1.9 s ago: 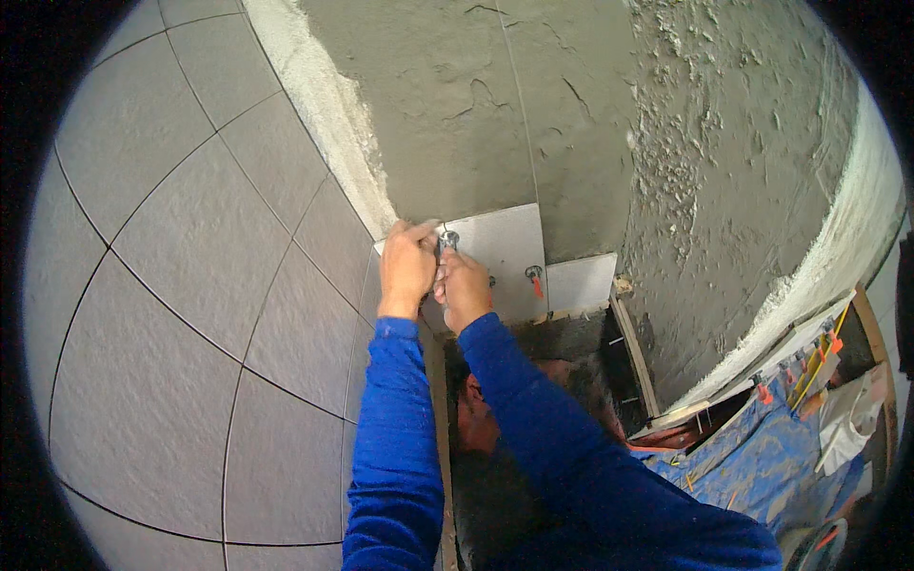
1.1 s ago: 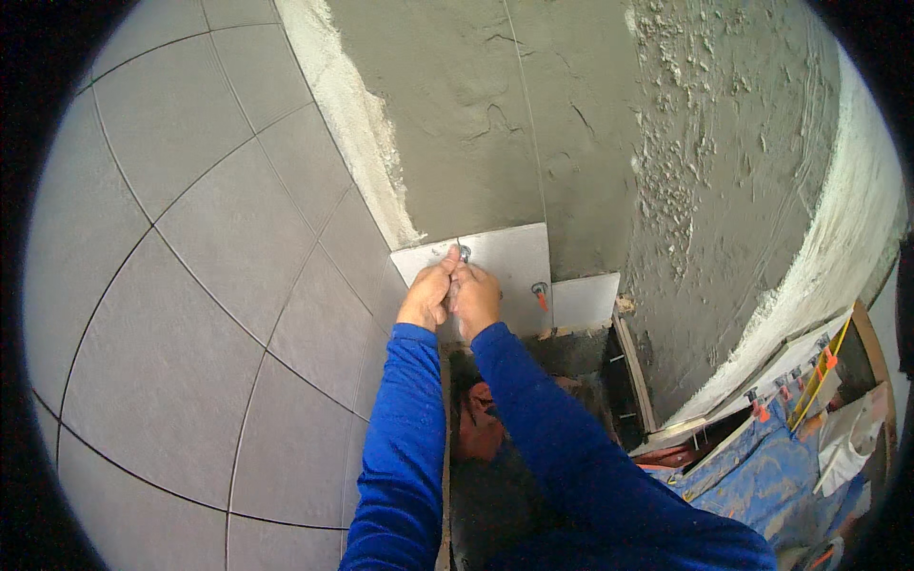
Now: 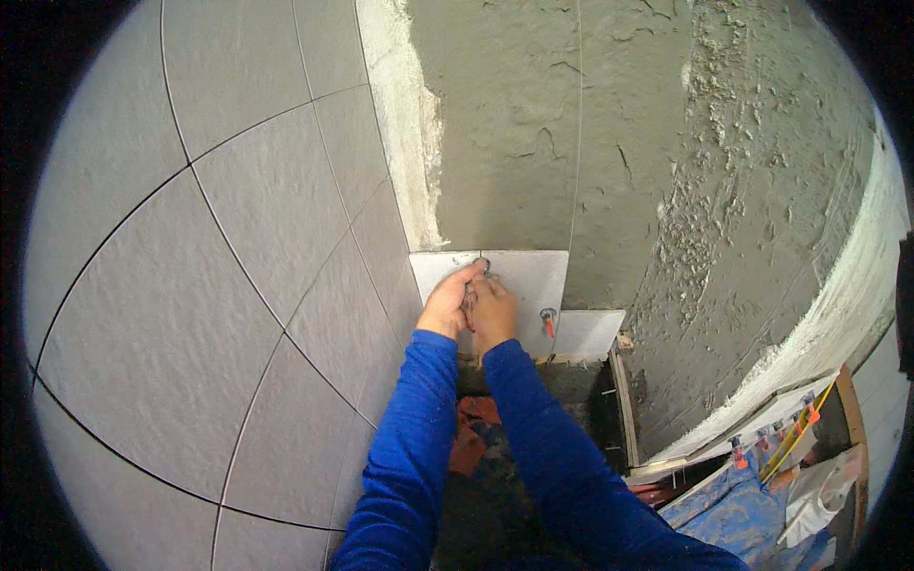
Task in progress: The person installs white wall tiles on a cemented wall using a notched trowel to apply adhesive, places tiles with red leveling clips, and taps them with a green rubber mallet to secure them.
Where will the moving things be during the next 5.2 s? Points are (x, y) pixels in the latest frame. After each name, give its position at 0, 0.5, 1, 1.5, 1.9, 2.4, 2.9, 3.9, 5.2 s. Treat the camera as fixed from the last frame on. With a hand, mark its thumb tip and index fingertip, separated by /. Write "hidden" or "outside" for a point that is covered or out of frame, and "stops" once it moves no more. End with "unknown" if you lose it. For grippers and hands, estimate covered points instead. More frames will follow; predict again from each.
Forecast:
left hand: (478, 260)/(487, 272) (469, 265)/(490, 272) (477, 262)/(486, 269) (479, 258)/(485, 266) (485, 256)/(490, 266) (462, 298)/(470, 309) (488, 393)/(489, 398) (459, 424)/(463, 427) (449, 438)/(455, 442)
right hand: (480, 276)/(468, 291) (479, 271)/(473, 285) (479, 278)/(469, 293) (480, 273)/(475, 286) (478, 274)/(475, 285) (495, 370)/(498, 385) (562, 390)/(566, 382) (578, 269)/(571, 254) (592, 314)/(598, 313)

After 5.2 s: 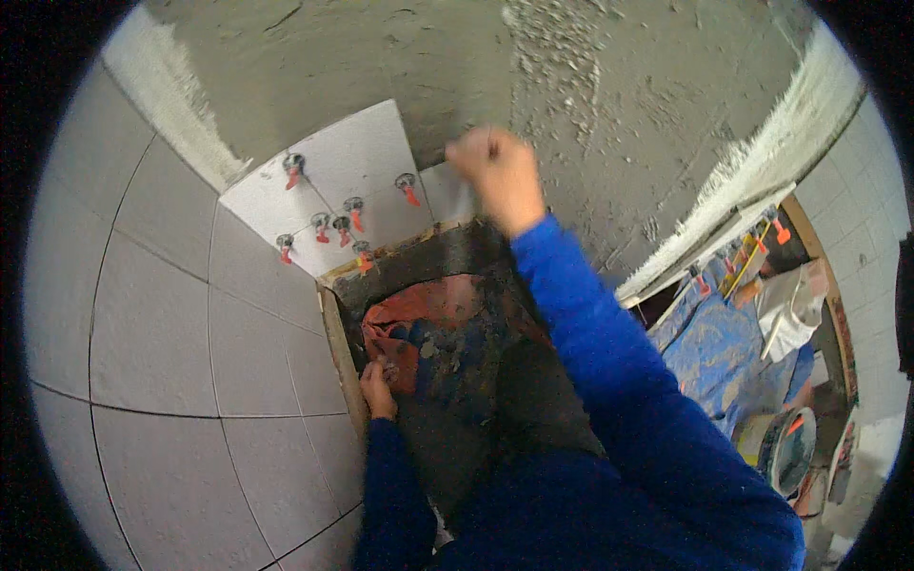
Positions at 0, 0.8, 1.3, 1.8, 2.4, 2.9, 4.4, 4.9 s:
green rubber mallet: hidden hidden hidden hidden (525, 357) (486, 215) (498, 225) (476, 228)
left hand: (376, 359)/(385, 360) (379, 367)/(384, 366) (367, 365)/(370, 360) (375, 382)/(378, 377) (391, 386)/(392, 384) (358, 176)/(345, 173) (360, 110)/(359, 104) (363, 112)/(361, 101)
right hand: (460, 163)/(468, 160) (504, 349)/(511, 351) (649, 429)/(654, 424) (571, 421)/(573, 409) (555, 391)/(563, 381) (500, 315)/(509, 261) (497, 283)/(514, 230) (469, 289)/(484, 237)

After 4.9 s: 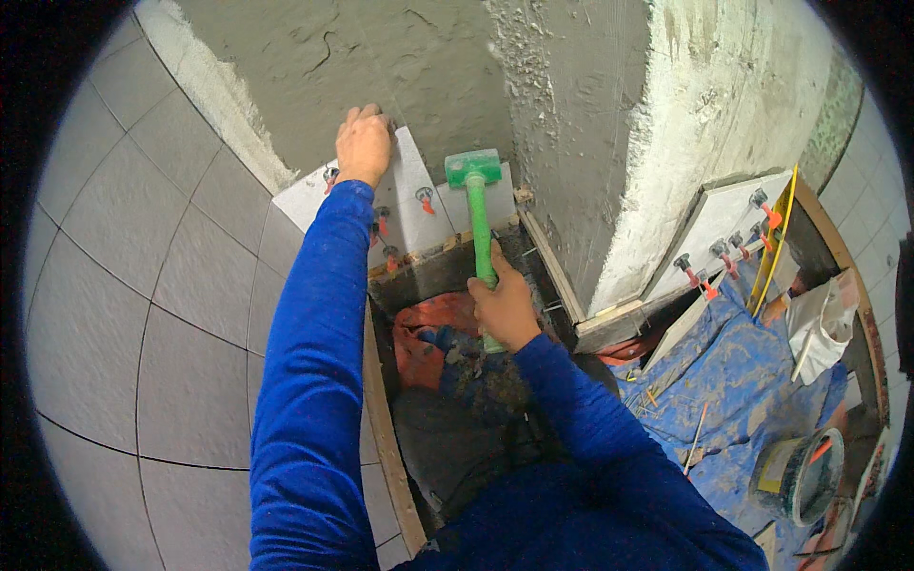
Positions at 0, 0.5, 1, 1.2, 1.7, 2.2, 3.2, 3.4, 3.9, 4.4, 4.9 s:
green rubber mallet: (480, 231) (537, 308) (511, 312) (500, 313) (528, 378) (546, 400) stops
left hand: (389, 136)/(387, 127) (391, 137)/(387, 127) (394, 233)/(389, 248) (406, 319)/(406, 320) (418, 315)/(416, 317) (425, 354)/(426, 353) (427, 362)/(429, 360) (426, 355)/(427, 355) (288, 187)/(286, 178) stops
right hand: (472, 283)/(488, 240) (536, 379)/(542, 356) (535, 380)/(542, 351) (522, 367)/(526, 340) (539, 412)/(542, 396) (549, 421)/(555, 418) (543, 423)/(548, 422) (545, 422)/(550, 424) (546, 419)/(551, 415) stops

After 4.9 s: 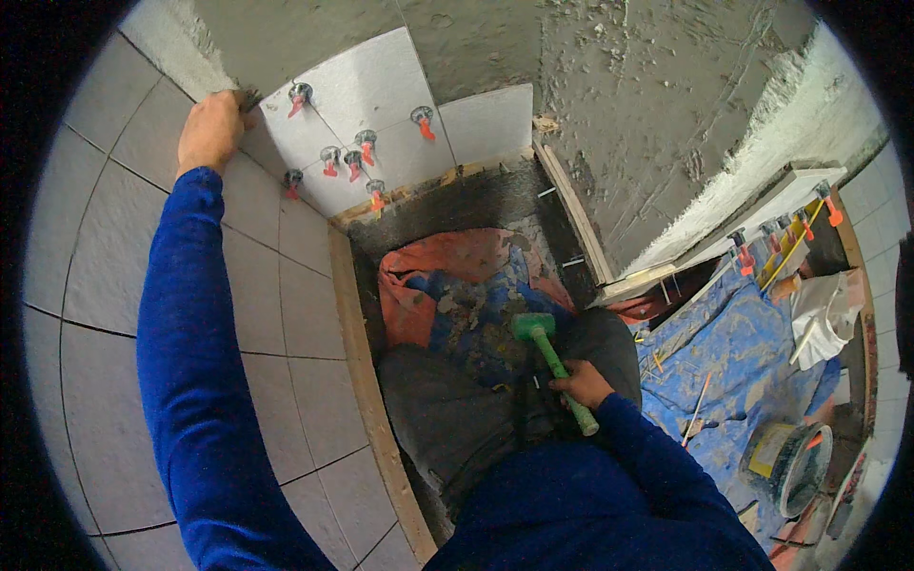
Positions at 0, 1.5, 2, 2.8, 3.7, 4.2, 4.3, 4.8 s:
green rubber mallet: (553, 361) (551, 362) (551, 362) (545, 363) (545, 363) (484, 338) (425, 308) (358, 221)
left hand: (244, 119)/(240, 108) (245, 117)/(242, 106) (244, 119)/(242, 107) (250, 118)/(240, 106) (254, 115)/(242, 105) (257, 113)/(248, 101) (260, 113)/(247, 105) (266, 114)/(249, 110)
right hand: (552, 386)/(556, 378) (552, 388)/(555, 379) (553, 389)/(557, 382) (543, 388)/(551, 375) (547, 393)/(550, 369) (520, 384)/(508, 340) (481, 364)/(463, 313) (393, 261)/(375, 222)

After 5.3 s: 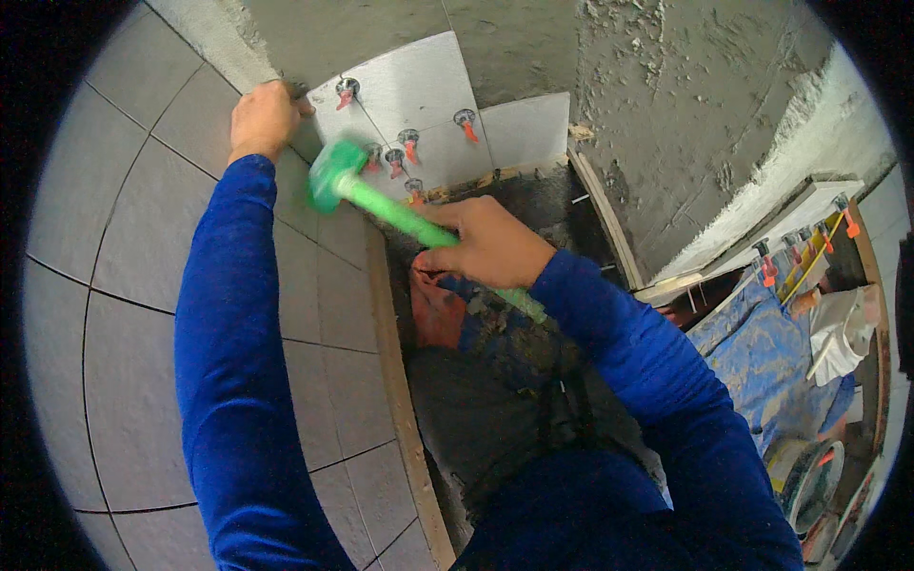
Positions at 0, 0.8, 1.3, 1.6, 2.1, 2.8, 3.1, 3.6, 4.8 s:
green rubber mallet: (406, 218) (540, 357) (561, 372) (568, 375) (569, 371) (568, 368) (569, 370) (552, 356) (555, 352)
left hand: (302, 109)/(291, 96) (300, 110)/(285, 98) (346, 95)/(321, 108) (455, 231)/(441, 241) (435, 41)/(423, 32) (427, 46)/(410, 39) (427, 43)/(414, 37) (433, 40)/(426, 32) (451, 22)/(446, 23)
right hand: (434, 260)/(414, 227) (547, 390)/(543, 362) (561, 396)/(560, 386) (561, 398)/(562, 390) (561, 392)/(561, 385) (562, 395)/(562, 386) (562, 395)/(559, 383) (547, 376)/(553, 363) (491, 109)/(485, 99)

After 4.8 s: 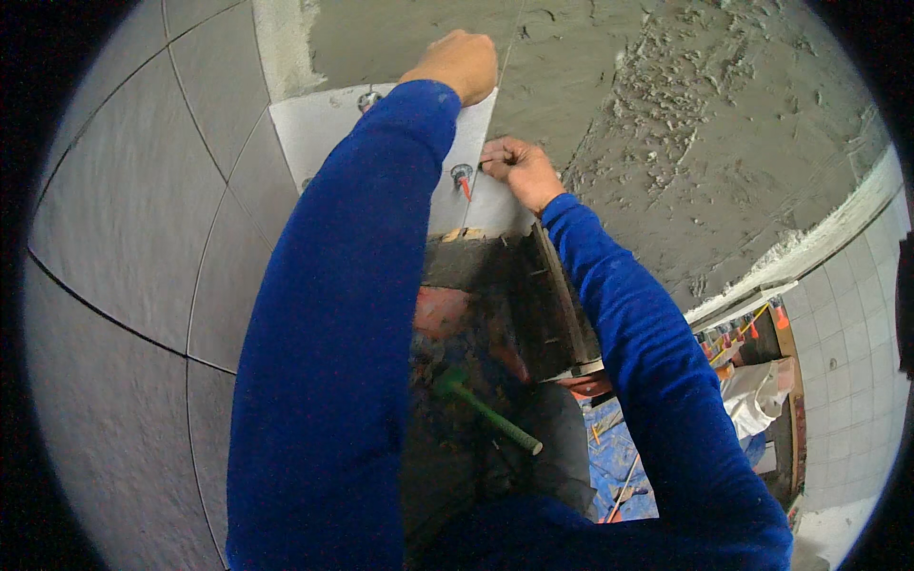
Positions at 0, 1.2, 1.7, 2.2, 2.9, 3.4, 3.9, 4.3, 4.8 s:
left hand: (481, 72)/(475, 70) (472, 74)/(468, 72) (469, 79)/(461, 78) (479, 108)/(482, 96) (277, 105)/(263, 96) (283, 101)/(260, 96) (286, 240)/(314, 247) (273, 208)/(303, 209) (284, 203)/(290, 207)
right hand: (484, 169)/(479, 157) (493, 118)/(488, 99) (586, 268)/(588, 249) (701, 277)/(708, 269) (676, 290)/(688, 279) (677, 292)/(693, 283) (671, 306)/(688, 300) (672, 317)/(686, 310) (675, 309)/(693, 303)

